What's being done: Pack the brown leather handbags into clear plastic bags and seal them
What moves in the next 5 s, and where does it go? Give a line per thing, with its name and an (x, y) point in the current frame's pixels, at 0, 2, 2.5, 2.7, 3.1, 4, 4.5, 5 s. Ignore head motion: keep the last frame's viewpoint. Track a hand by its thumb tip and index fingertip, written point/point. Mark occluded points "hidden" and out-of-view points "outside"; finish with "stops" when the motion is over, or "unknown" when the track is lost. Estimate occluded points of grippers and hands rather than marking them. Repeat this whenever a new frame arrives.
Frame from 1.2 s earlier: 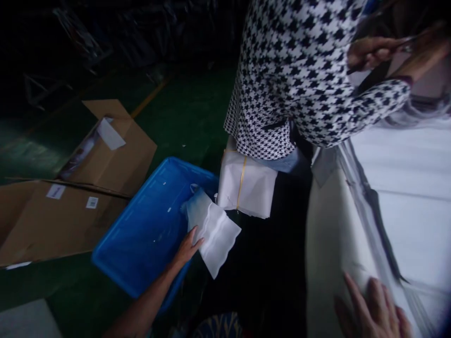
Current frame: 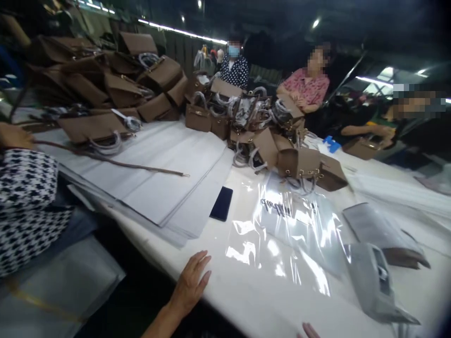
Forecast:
clear plastic bag with black logo: (278, 239) (278, 239) (278, 239) (283, 244) (272, 263) (278, 251) (282, 249) (281, 247)
left hand: (208, 272)/(211, 257) (222, 263)/(229, 249) (261, 265)/(268, 261) (259, 261)/(262, 263) (259, 297)/(260, 298) (278, 276)/(274, 278) (293, 279)/(289, 281) (311, 278)/(312, 276)

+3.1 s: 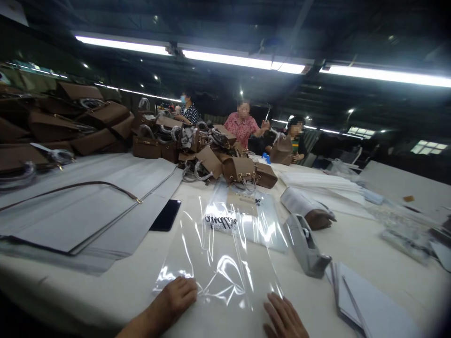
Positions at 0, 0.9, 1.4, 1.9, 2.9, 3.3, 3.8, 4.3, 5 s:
clear plastic bag with black logo: (218, 263) (226, 250) (226, 244) (226, 242) (226, 235) (226, 237) (224, 237) (225, 237) (225, 233)
white card sheets: (373, 302) (373, 302) (373, 302) (373, 302) (389, 322) (400, 332) (386, 326) (385, 327) (386, 321)
left hand: (192, 297)/(196, 301) (219, 269)/(216, 275) (231, 264)/(227, 267) (237, 249)/(240, 247) (240, 255)/(238, 251) (241, 254)/(238, 251) (238, 253)/(235, 250) (238, 254)/(235, 252) (242, 254)/(238, 252)
right hand: (269, 319)/(264, 306) (263, 265)/(266, 272) (245, 277)/(242, 269) (233, 257)/(236, 243) outside outside outside/(374, 336) outside/(375, 335) outside/(373, 336)

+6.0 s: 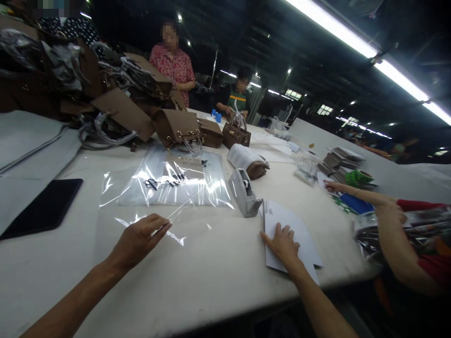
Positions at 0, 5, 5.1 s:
white card sheets: (290, 237) (286, 222) (286, 222)
left hand: (170, 228)/(169, 228) (156, 237)/(160, 239) (157, 239)/(160, 242)

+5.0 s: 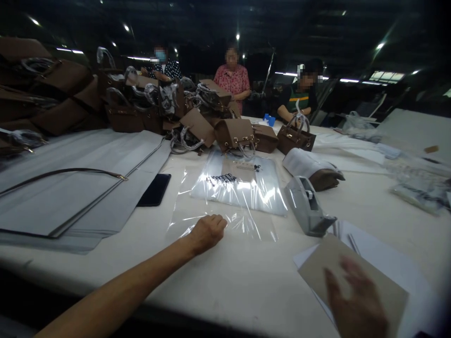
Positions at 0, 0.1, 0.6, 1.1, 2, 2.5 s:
clear plastic bag with black logo: (222, 207) (222, 207) (226, 210) (228, 209) (231, 208) (232, 216)
grey-brown cardboard sheet: (352, 282) (352, 282) (352, 282) (352, 282) (341, 280) (287, 301)
left hand: (218, 228)/(220, 230) (218, 230)/(220, 233) (216, 238)/(216, 238) (218, 210)/(217, 213) (232, 219)/(231, 223) (233, 216)/(229, 219)

